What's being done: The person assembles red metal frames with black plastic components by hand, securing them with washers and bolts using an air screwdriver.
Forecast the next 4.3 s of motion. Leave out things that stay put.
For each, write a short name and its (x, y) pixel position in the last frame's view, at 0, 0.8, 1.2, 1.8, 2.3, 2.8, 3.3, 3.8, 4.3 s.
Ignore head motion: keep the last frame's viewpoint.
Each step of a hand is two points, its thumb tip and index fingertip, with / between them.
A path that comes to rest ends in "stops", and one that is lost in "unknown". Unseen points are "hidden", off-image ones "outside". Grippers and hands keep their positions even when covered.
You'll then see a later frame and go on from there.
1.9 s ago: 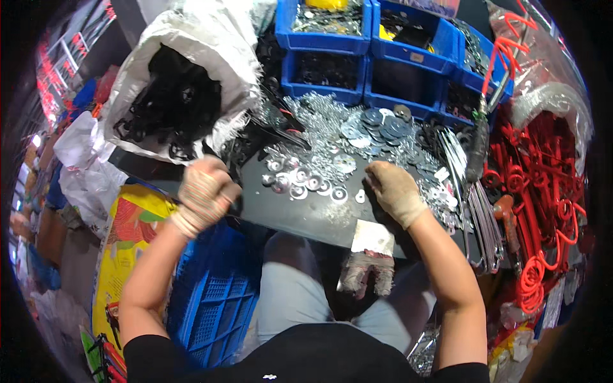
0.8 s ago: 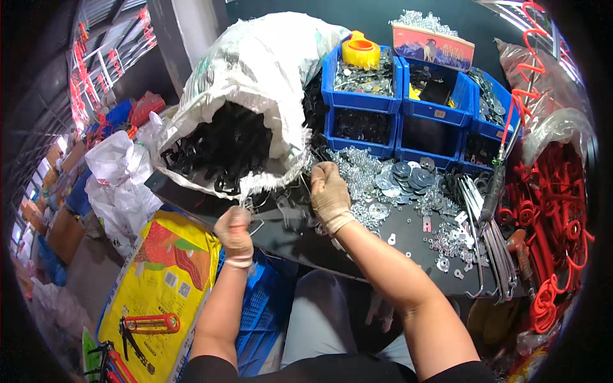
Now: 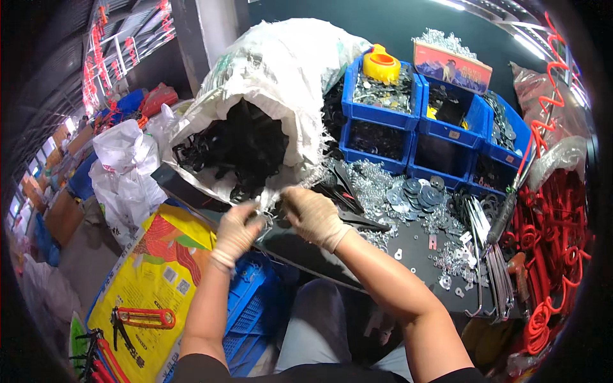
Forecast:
white woven sack of black parts: (261, 107) (260, 103) (258, 107) (258, 103) (255, 106) (257, 109) (260, 104) (256, 109) (258, 140)
left hand: (258, 216)/(257, 207) (259, 169)/(257, 166) (280, 203)/(283, 195) (257, 156)/(255, 154) (273, 182)/(272, 178) (286, 189)/(279, 179) (274, 170)/(277, 163) (269, 209)/(282, 185) (306, 232)/(309, 214)
right hand: (290, 206)/(290, 197) (300, 150)/(303, 146) (316, 168)/(309, 165) (311, 207)/(308, 201) (290, 175)/(291, 170) (314, 171)/(316, 171) (301, 162)/(302, 159) (330, 193)/(332, 197) (419, 283)/(416, 280)

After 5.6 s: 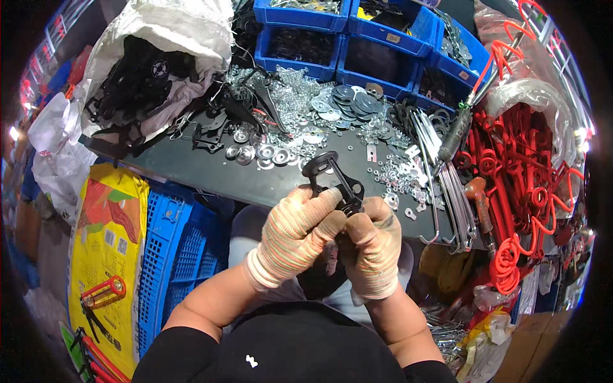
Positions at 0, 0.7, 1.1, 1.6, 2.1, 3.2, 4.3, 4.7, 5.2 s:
black caulking gun handle with trigger: (331, 180) (320, 155) (329, 161) (336, 173) (311, 156) (317, 256) (349, 280) (352, 296) (318, 286)
flat metal release plate: hidden (368, 179) (364, 213) (348, 198) (323, 154) hidden hidden hidden hidden
left hand: (343, 218)/(339, 196) (324, 175)/(325, 167) (337, 188)/(338, 171) (351, 223)/(338, 178) (331, 176)/(328, 148) (318, 279)/(341, 258) (351, 272)/(373, 248) (359, 297)/(373, 285) (322, 275)/(328, 284)
right hand: (348, 217)/(352, 220) (379, 159)/(364, 155) (364, 188)/(351, 163) (360, 178)/(363, 160) (424, 233)/(422, 213) (325, 168)/(333, 161) (395, 236)/(384, 222) (358, 289)/(370, 246) (322, 327)/(324, 304)

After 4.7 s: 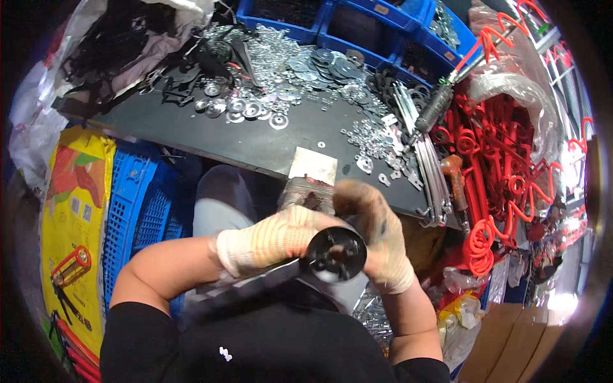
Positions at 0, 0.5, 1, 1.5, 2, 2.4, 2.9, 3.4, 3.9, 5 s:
black caulking gun handle with trigger: (324, 260) (287, 251) (304, 226) (306, 228) (306, 228) (306, 228) (306, 228) (304, 241) (305, 239) (301, 254)
black plastic ring: hidden hidden hidden hidden (359, 110) (328, 155) (347, 160) (316, 212) (314, 206) hidden
left hand: (333, 256)/(348, 247) (292, 236)/(298, 246) (289, 94)/(297, 78) (293, 75)/(295, 68) (296, 38)/(285, 36) (275, 35)/(271, 26) (327, 168)/(346, 143) (316, 227)/(321, 188) (324, 222)/(318, 185) (323, 224)/(325, 182)
right hand: (332, 249)/(346, 201) (292, 293)/(294, 265) (285, 307)/(285, 292) (380, 105)/(389, 108) (367, 112)/(370, 110) (338, 159)/(339, 155) (354, 158)/(351, 151) (338, 199)/(335, 181) (485, 208)/(488, 209) (368, 111)/(363, 99)

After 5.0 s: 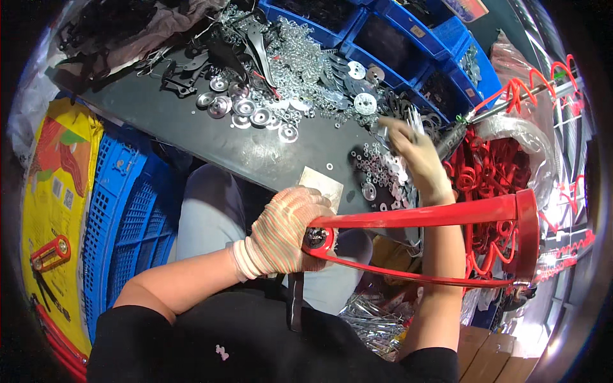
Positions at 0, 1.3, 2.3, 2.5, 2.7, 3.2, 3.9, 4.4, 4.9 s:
red metal caulking gun frame: (426, 239) (432, 240) (432, 240) (432, 240) (429, 249) (432, 254) (429, 244) stops
flat metal disc with holes: (381, 132) (321, 238) stops
orange pistol-grip air screwdriver: hidden (465, 204) (428, 267) (428, 256) (413, 263) (416, 274) (439, 237) (429, 239) (417, 261)
left hand: (322, 253)/(334, 215) (374, 205)/(376, 207) (353, 179)/(359, 174) (315, 213)/(314, 184) (316, 268)/(317, 245) (316, 263)/(321, 245) (289, 129)/(293, 124) (334, 137)/(344, 145) (351, 151)/(353, 152)
right hand: (387, 142)/(383, 127) (457, 215)/(455, 211) (384, 283)/(390, 257) (396, 281)/(399, 255) (399, 299)/(398, 274) (512, 334)/(509, 318) (425, 247)/(413, 222) (405, 259)/(383, 229) (391, 272)/(387, 235)

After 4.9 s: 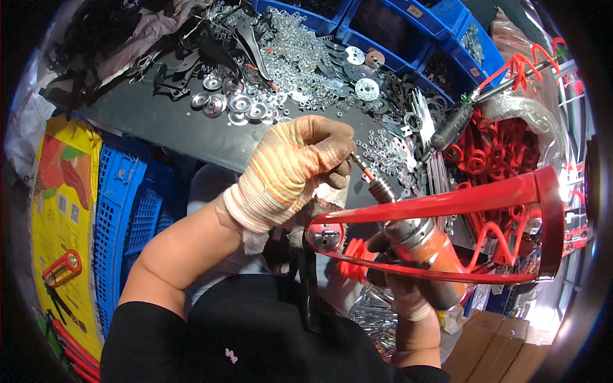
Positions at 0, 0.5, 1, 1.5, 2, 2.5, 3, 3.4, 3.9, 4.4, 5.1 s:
black caulking gun handle with trigger: (306, 270) (306, 270) (308, 290) (308, 290) (303, 290) (310, 291) (301, 272) (301, 272) (301, 272) (301, 272) (235, 304)
red metal caulking gun frame: (439, 232) (439, 232) (455, 260) (439, 257) (431, 252) (435, 251) (421, 235) (421, 235) (421, 235) (421, 235) (197, 83)
flat metal disc with holes: (327, 235) (327, 235) (335, 244) (330, 240) (324, 240) (334, 243) (324, 235) (324, 235) (324, 235) (324, 235) (277, 263)
orange pistol-grip air screwdriver: (425, 254) (440, 264) (438, 260) (417, 251) (417, 258) (439, 264) (483, 241) (460, 198) stops
left hand: (347, 139)/(350, 139) (362, 160)/(368, 141) (343, 252)/(345, 212) (342, 250)/(345, 210) (341, 258)/(344, 207) (341, 261)/(348, 207) (314, 207)/(322, 170) (278, 118)/(276, 113) (189, 178)/(191, 172) (187, 154)/(189, 147) (303, 270)/(297, 226)
right hand: (399, 264)/(393, 224) (406, 288)/(408, 247) (428, 282)/(425, 260) (438, 257)/(402, 262) (406, 294)/(395, 264) (444, 305)/(443, 251) (469, 264)/(464, 231) (463, 214)/(471, 196) (386, 242)/(382, 229) (345, 262)/(341, 253) (293, 282)/(300, 243)

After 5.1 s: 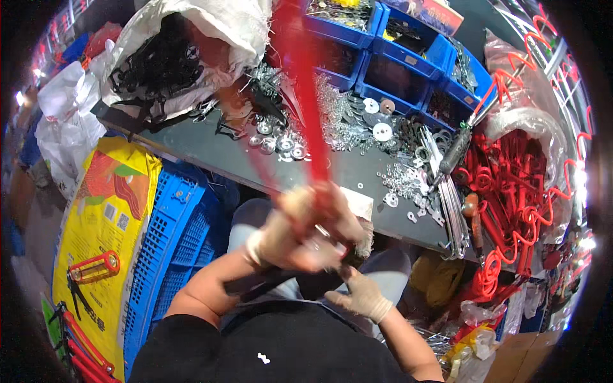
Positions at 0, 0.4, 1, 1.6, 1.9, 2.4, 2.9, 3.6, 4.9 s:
black caulking gun handle with trigger: (287, 274) (302, 278) (337, 250) (384, 266) (380, 283) hidden hidden hidden (101, 282)
hooked steel plunger rod: (263, 163) (257, 162) (294, 173) (340, 174) (320, 181) hidden hidden (344, 269) hidden
red metal caulking gun frame: (278, 120) (265, 127) (289, 148) (335, 138) (349, 140) (391, 245) (395, 249) (351, 264) (114, 282)
flat metal disc with holes: (321, 247) (324, 246) (326, 222) (373, 235) (381, 258) hidden hidden hidden hidden
black straight air screwdriver: (455, 151) (455, 151) (455, 151) (455, 151) (455, 151) (460, 133) (438, 160) (500, 183) (473, 154)
shiny round plunger disc: hidden hidden hidden (305, 78) outside (406, 246) (414, 258) (383, 276) (135, 288)
left hand: (340, 251)/(336, 213) (287, 201)/(324, 171) (255, 104)/(251, 100) (295, 87)/(284, 76) (347, 152)/(358, 72) (371, 274)/(385, 240) (377, 281)/(391, 244) (321, 290)/(345, 249) (307, 245)/(360, 238)
right hand: (328, 296)/(335, 263) (339, 298)/(341, 289) (355, 272)/(360, 277) (388, 276)/(377, 287) (427, 249)/(379, 225) (440, 149)/(455, 140) (408, 165)/(417, 158) (518, 187)/(494, 158) (363, 151)/(360, 147)

